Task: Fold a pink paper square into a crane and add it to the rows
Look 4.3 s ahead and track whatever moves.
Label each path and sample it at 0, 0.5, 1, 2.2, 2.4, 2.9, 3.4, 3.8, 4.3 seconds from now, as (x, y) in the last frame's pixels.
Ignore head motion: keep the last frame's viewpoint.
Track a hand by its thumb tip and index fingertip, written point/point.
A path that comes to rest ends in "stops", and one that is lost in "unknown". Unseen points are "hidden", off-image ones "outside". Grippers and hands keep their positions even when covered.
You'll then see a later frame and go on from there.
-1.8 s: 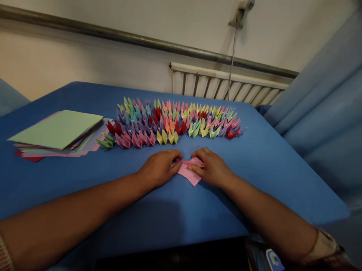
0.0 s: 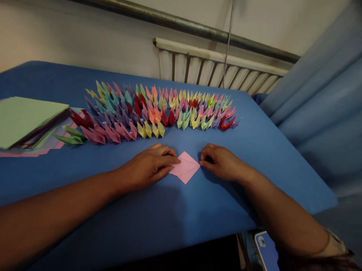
pink origami paper: (185, 167) (183, 167) (180, 168) (181, 180) (180, 179) (182, 174) stops
left hand: (174, 167)/(181, 166) (174, 168)/(178, 168) (168, 165)/(167, 162) (178, 171)/(175, 168) (179, 172)/(176, 166) (179, 172)/(174, 169) (179, 175)/(173, 176) (179, 175)/(175, 173) (179, 167)/(175, 172)
right hand: (203, 161)/(203, 164) (189, 166)/(189, 168) (188, 167)/(189, 166) (181, 173)/(180, 168) (181, 172)/(183, 173) (185, 169)/(188, 171) (185, 173)/(185, 175) (186, 172)/(188, 176) (185, 170)/(186, 171)

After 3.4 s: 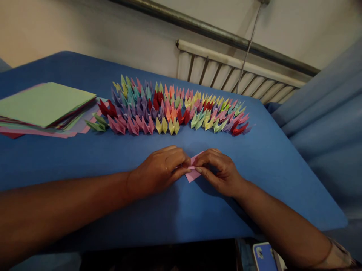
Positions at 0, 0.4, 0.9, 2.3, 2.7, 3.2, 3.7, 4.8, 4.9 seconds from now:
pink origami paper: (193, 170) (193, 171) (192, 171) (197, 157) (188, 159) (180, 171) (185, 174) (188, 171) (188, 170)
left hand: (192, 170)/(186, 170) (191, 170)/(188, 168) (193, 163)/(188, 167) (191, 152)/(186, 148) (191, 153)/(185, 156) (185, 165)/(185, 160) (186, 173)/(189, 169) (190, 170)/(195, 163) (190, 170)/(195, 163)
right hand: (198, 169)/(197, 171) (199, 169)/(200, 173) (197, 167)/(199, 168) (204, 152)/(206, 157) (193, 163)/(199, 168) (197, 160)/(199, 159) (210, 166)/(198, 164) (206, 165)/(203, 162) (205, 163)/(204, 162)

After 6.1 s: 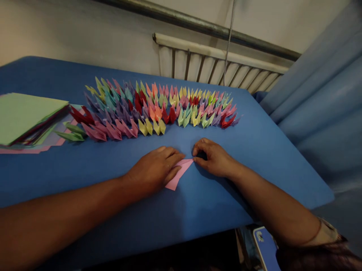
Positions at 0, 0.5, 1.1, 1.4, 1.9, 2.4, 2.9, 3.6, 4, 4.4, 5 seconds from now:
left hand: (180, 168)/(186, 160) (178, 170)/(190, 162) (179, 170)/(190, 162) (179, 171)/(191, 162) (178, 172)/(192, 166) (180, 173)/(193, 165) (180, 173)/(192, 165) (179, 174)/(191, 164) (178, 174)/(190, 165) (174, 176)/(183, 170) (174, 170)/(179, 164)
right hand: (196, 158)/(194, 157) (198, 157)/(197, 160) (194, 157)/(194, 152) (193, 156)/(192, 152) (196, 153)/(195, 151) (194, 150)/(194, 148) (190, 154)/(194, 147) (191, 155)/(196, 139) (192, 153)/(199, 137) (200, 146)/(200, 135) (185, 165)/(191, 162)

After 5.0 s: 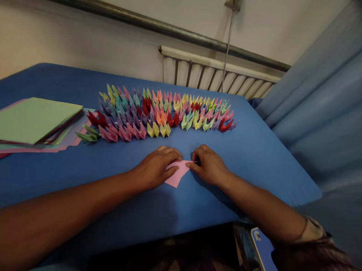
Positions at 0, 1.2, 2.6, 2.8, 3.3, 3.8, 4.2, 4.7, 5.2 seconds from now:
pink origami paper: (178, 172) (178, 175) (179, 185) (180, 186) (182, 191) (177, 158) (176, 153) (172, 148) (174, 146)
left hand: (178, 168)/(182, 163) (183, 162)/(177, 167) (187, 165)/(176, 174) (187, 165)/(176, 174) (189, 173)/(174, 179) (177, 145)/(171, 154) (180, 146)/(177, 148) (173, 141)/(171, 141) (177, 149)/(173, 146)
right hand: (188, 164)/(193, 162) (184, 153)/(183, 154) (181, 162)/(186, 163) (183, 159)/(186, 163) (185, 153)/(194, 169) (175, 166)/(182, 168) (176, 166)/(179, 168) (179, 173)/(181, 169) (185, 149)/(188, 151)

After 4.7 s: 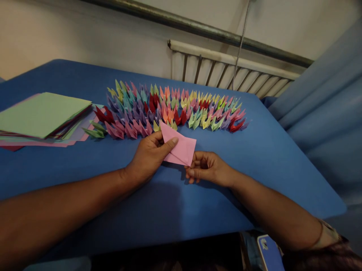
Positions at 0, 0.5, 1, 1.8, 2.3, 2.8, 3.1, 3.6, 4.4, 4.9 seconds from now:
pink origami paper: (179, 148) (181, 146) (182, 153) (183, 167) (182, 174) (180, 179) (180, 179) (179, 179) stops
left hand: (180, 139)/(178, 140) (184, 149)/(180, 145) (184, 144)/(178, 126) (190, 157)/(191, 152) (190, 164)/(190, 160) (186, 162)/(186, 162) (184, 162)/(186, 163) (186, 164)/(189, 160) (194, 159)/(188, 159) (193, 160)/(188, 159)
right hand: (185, 175)/(187, 170) (193, 149)/(196, 151) (193, 150)/(200, 156) (193, 153)/(194, 157) (190, 158)/(193, 163) (187, 163)/(190, 169) (188, 164)/(189, 169) (189, 160)/(192, 166) (191, 158)/(195, 161) (192, 157)/(195, 162)

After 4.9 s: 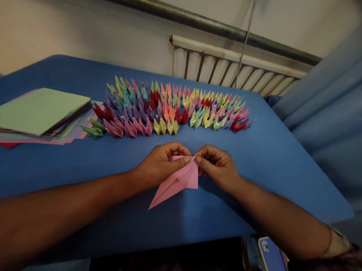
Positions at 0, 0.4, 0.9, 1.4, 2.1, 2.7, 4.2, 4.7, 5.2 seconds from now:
pink origami paper: (179, 178) (181, 179) (180, 180) (181, 181) (180, 181) (182, 176) (190, 155) stops
left hand: (195, 160)/(189, 159) (196, 166)/(192, 159) (196, 164)/(191, 159) (195, 170)/(192, 159) (195, 167)/(192, 158) (195, 162)/(190, 154) (192, 164)/(189, 143) stops
right hand: (194, 158)/(197, 163) (195, 156)/(199, 163) (194, 162)/(197, 165) (198, 153)/(200, 167) (199, 150)/(198, 166) (190, 162)/(200, 166) (206, 145)/(203, 152) (200, 150)/(204, 159) (213, 140)/(200, 154)

